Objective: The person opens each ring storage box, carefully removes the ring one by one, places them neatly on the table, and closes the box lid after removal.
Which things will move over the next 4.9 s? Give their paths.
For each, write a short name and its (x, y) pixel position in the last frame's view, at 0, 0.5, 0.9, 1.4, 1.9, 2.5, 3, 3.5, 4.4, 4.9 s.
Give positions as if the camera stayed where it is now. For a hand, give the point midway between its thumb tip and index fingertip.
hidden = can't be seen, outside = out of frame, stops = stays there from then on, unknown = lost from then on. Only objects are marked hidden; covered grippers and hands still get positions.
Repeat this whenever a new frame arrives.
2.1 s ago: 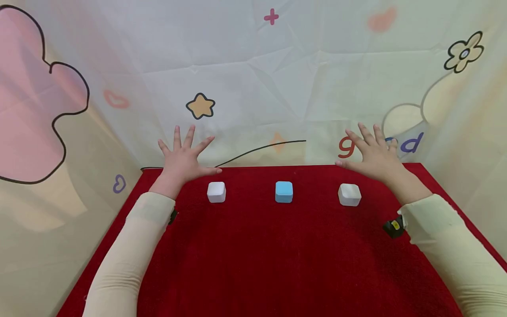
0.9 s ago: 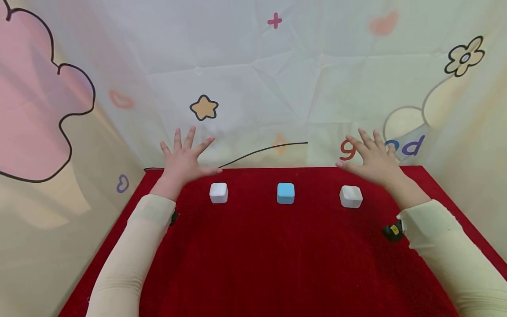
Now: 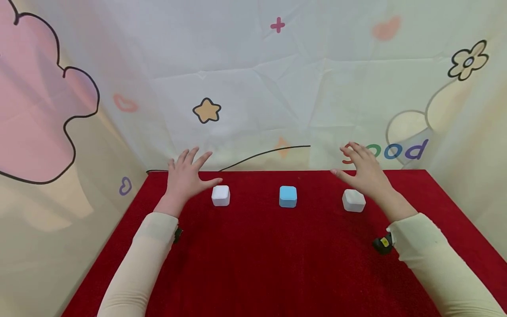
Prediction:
left hand: (220, 166) (219, 170) (217, 176) (214, 183) (213, 186) (214, 189) (216, 191) (218, 194) (221, 193) (223, 194)
right hand: (334, 160) (324, 164) (311, 168) (294, 176) (279, 183) (261, 185) (250, 187) (242, 190) (231, 191) (229, 190)

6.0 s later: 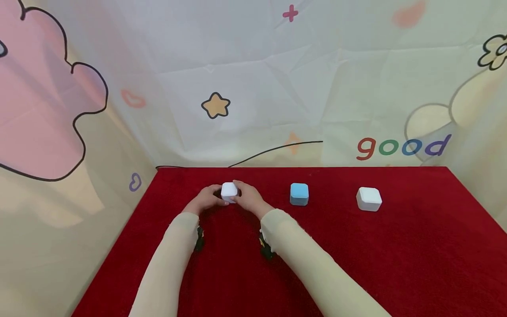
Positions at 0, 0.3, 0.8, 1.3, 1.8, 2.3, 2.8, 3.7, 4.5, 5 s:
right hand: (236, 188) (237, 187) (237, 187) (237, 186) (236, 185) (236, 183) (237, 182) (238, 179) stops

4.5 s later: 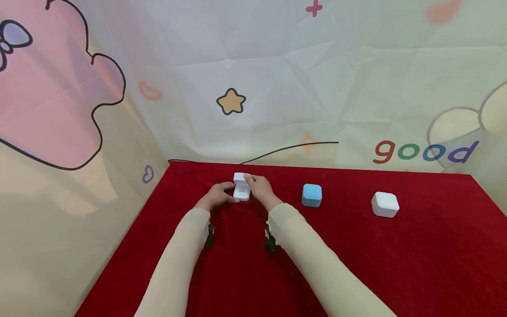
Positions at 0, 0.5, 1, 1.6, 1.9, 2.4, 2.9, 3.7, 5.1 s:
right hand: (251, 174) (251, 173) (251, 174) (253, 176) (255, 175) (252, 179) (249, 186) (248, 189) (247, 190)

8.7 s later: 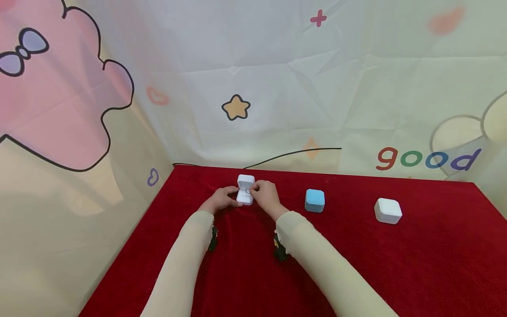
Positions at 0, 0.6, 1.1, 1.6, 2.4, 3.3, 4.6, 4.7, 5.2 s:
silver ring: (247, 191) (248, 189) (250, 187) (249, 189) (246, 199) (240, 217) (236, 230) stops
right hand: (253, 189) (254, 186) (256, 185) (255, 186) (254, 196) (248, 214) (244, 226) stops

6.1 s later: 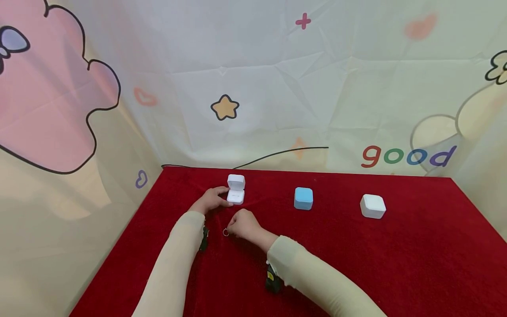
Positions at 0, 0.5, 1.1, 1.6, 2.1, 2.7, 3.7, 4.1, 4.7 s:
right hand: (234, 228) (235, 227) (235, 227) (233, 226) (232, 225) (236, 220) (242, 192) (244, 181) (248, 172)

